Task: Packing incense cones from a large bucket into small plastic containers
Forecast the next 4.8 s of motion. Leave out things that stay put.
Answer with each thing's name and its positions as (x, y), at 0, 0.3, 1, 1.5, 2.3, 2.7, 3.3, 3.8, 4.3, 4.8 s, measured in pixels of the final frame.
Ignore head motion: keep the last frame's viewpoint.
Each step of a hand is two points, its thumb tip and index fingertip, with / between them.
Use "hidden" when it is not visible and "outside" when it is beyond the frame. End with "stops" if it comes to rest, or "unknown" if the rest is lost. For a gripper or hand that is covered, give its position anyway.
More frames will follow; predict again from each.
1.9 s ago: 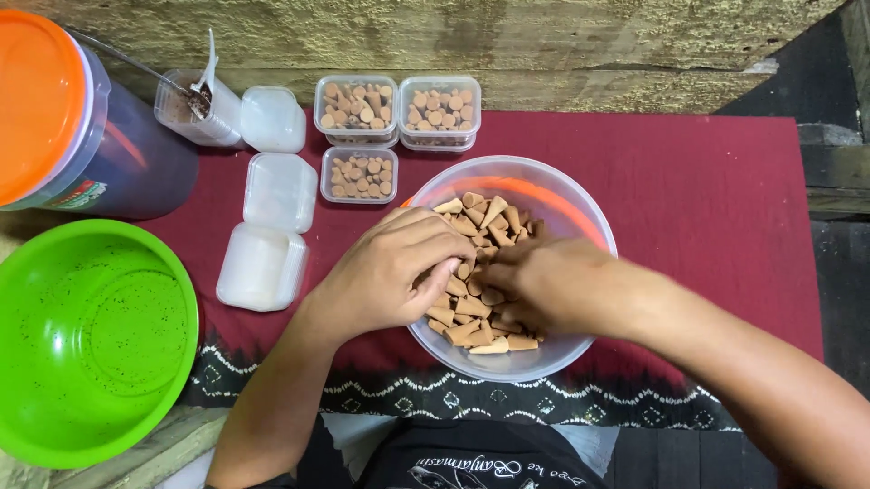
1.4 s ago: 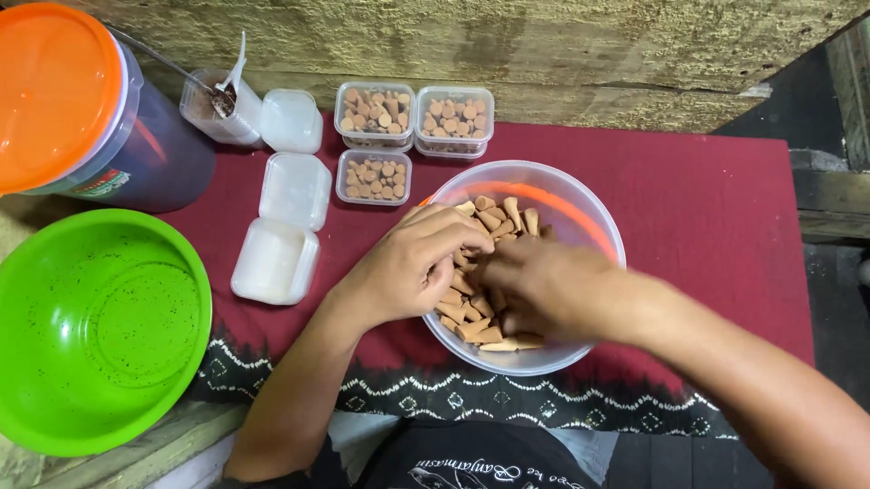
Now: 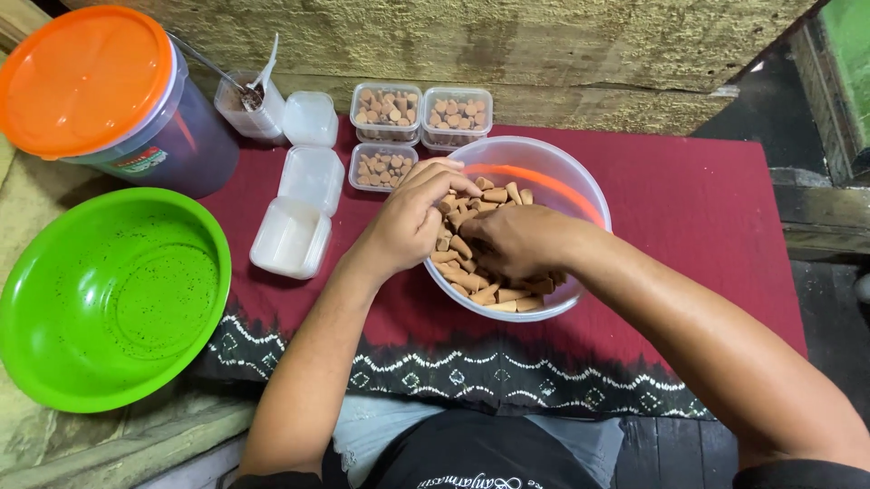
left hand: (423, 213)/(476, 196) (426, 210)/(471, 204) (429, 207)/(463, 213) (425, 207)/(464, 212) (426, 206)/(469, 149) (428, 205)/(477, 154) (462, 227)/(477, 214) (480, 237)/(469, 241) (499, 225)/(513, 216) (486, 212)/(491, 202)
right hand: (481, 266)/(476, 247) (492, 267)/(479, 249) (501, 258)/(496, 245) (479, 243)/(464, 221) (488, 209)/(468, 190) (497, 248)/(482, 248) (543, 171)/(549, 139) (533, 157)/(539, 150) (541, 143)/(549, 163) (542, 136)/(551, 167)

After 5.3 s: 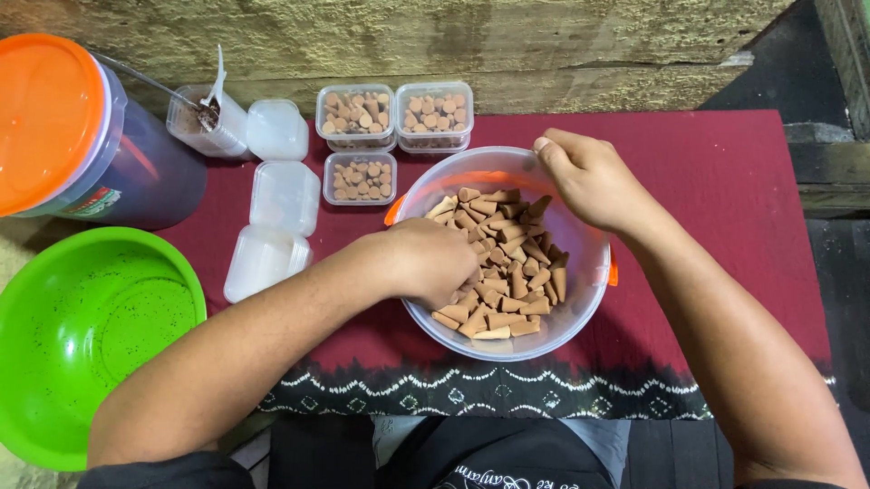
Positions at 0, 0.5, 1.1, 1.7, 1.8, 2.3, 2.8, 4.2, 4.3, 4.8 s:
left hand: (453, 303)/(446, 298) (483, 244)/(480, 212) (471, 325)/(473, 318) (485, 292)/(492, 281) (523, 250)/(545, 213) (489, 237)/(489, 237) (503, 273)/(504, 239) (452, 148)/(456, 162) stops
right hand: (546, 142)/(544, 175) (547, 145)/(543, 173) (547, 143)/(542, 170) (547, 141)/(548, 173) (546, 141)/(546, 171) (548, 145)/(547, 173) (549, 142)/(552, 175) (484, 249)/(480, 250) (514, 207)/(511, 204) (461, 251)/(453, 247)

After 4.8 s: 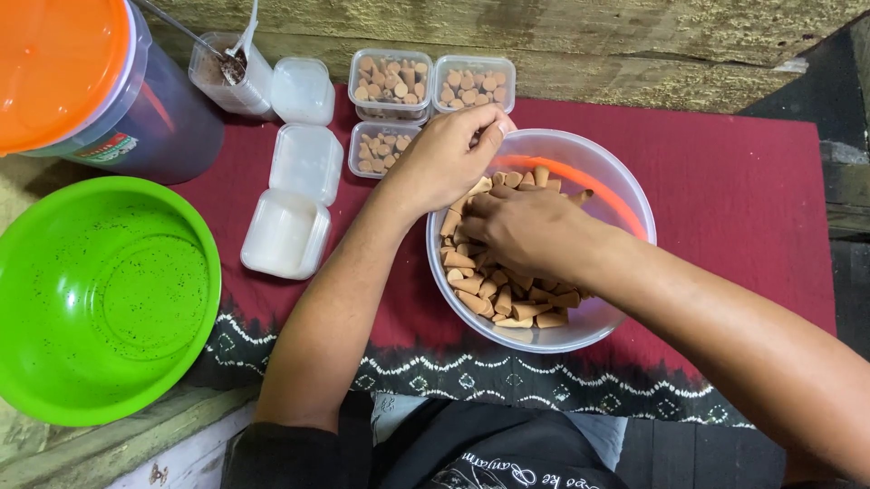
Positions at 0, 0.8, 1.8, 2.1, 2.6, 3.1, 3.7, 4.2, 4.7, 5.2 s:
right hand: (494, 236)/(484, 232) (524, 236)/(519, 232) (488, 281)/(455, 263) (573, 236)/(526, 232) (494, 297)/(480, 280) (539, 273)/(536, 262) (518, 311)/(503, 274) (518, 324)/(473, 301) (523, 216)/(517, 193) (530, 266)/(495, 267)

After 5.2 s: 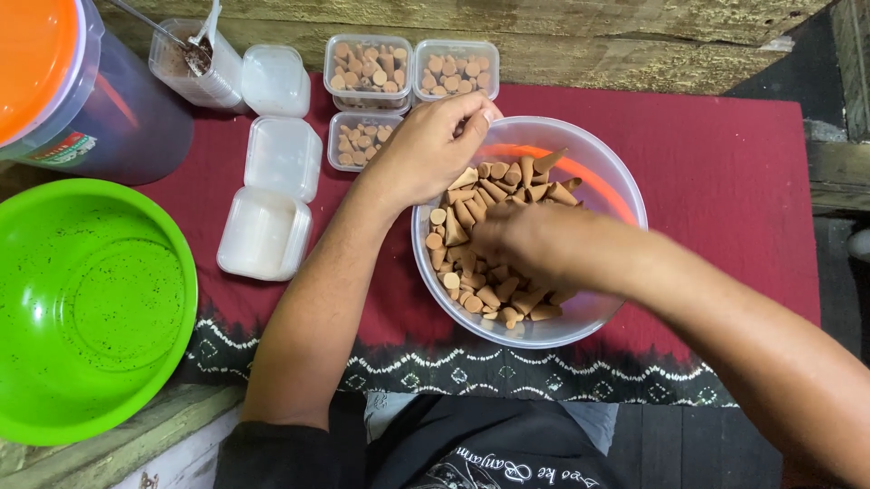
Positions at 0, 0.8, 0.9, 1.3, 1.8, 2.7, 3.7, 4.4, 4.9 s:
clear plastic bucket with orange handle, holding incense cones: (527, 232) (517, 232) (517, 231) (512, 232) (521, 230) (531, 234) (526, 235) (521, 236) (512, 221)
left hand: (489, 113)/(492, 137) (528, 257)/(543, 254) (535, 254)/(543, 248) (503, 182)/(496, 153) (500, 121)/(510, 113) (492, 120)/(492, 133) (488, 123)/(495, 128) (426, 181)/(438, 145) (438, 142)/(445, 116)
right hand: (521, 258)/(485, 260) (518, 91)/(511, 103) (506, 126)/(509, 112) (502, 129)/(515, 123) (505, 124)/(522, 119) (513, 244)/(528, 251) (558, 252)/(544, 229) (612, 187)/(592, 142) (564, 124)/(546, 104)

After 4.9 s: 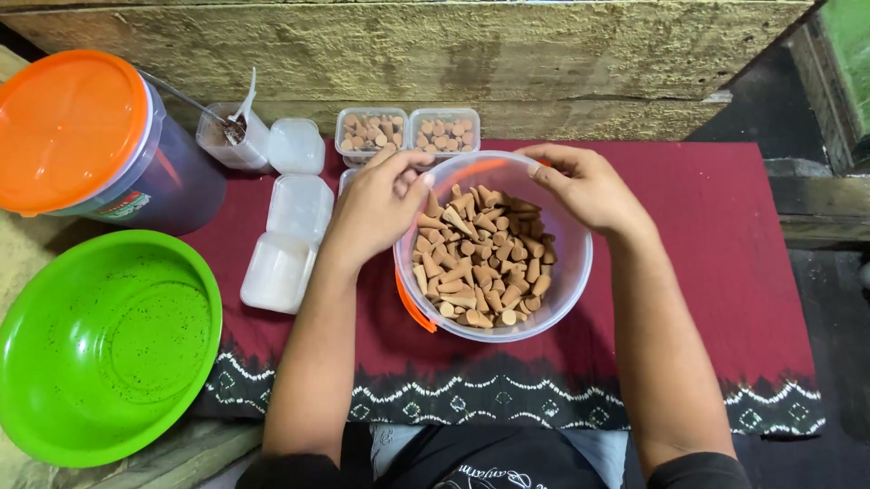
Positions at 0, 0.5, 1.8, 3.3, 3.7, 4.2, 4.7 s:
clear plastic bucket with orange handle, holding incense cones: (493, 247) (507, 245) (532, 204) (531, 213) stops
left hand: (425, 182)/(431, 163) (445, 172)/(462, 173) (505, 187)/(512, 186) (510, 141)/(526, 131) (518, 177)/(530, 178) (537, 249)/(534, 240) (543, 196)/(542, 165)
right hand: (528, 164)/(513, 150) (560, 177)/(551, 149) (540, 108)/(548, 125) (542, 159)/(539, 135) (567, 156)/(580, 135) (545, 119)/(550, 133) (558, 113)/(549, 132)

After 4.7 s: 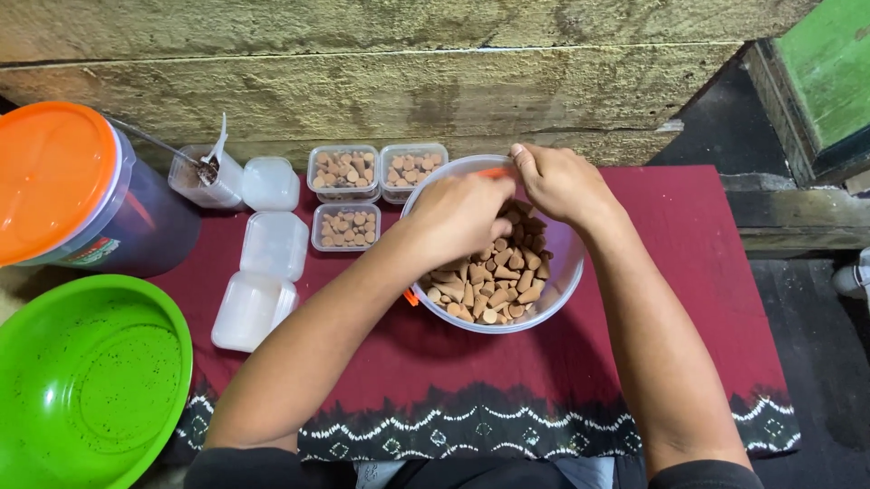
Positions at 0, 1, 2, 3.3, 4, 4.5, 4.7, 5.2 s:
left hand: (507, 229)/(505, 200) (522, 263)/(534, 245) (461, 253)/(464, 248) (497, 199)/(499, 166) (430, 171)/(445, 166) stops
right hand: (517, 150)/(512, 166) (524, 147)/(510, 165) (560, 200)/(541, 196) (571, 197)/(554, 162) (440, 253)/(428, 248) (467, 246)/(455, 249) (454, 244)/(450, 243) (520, 233)/(516, 233)

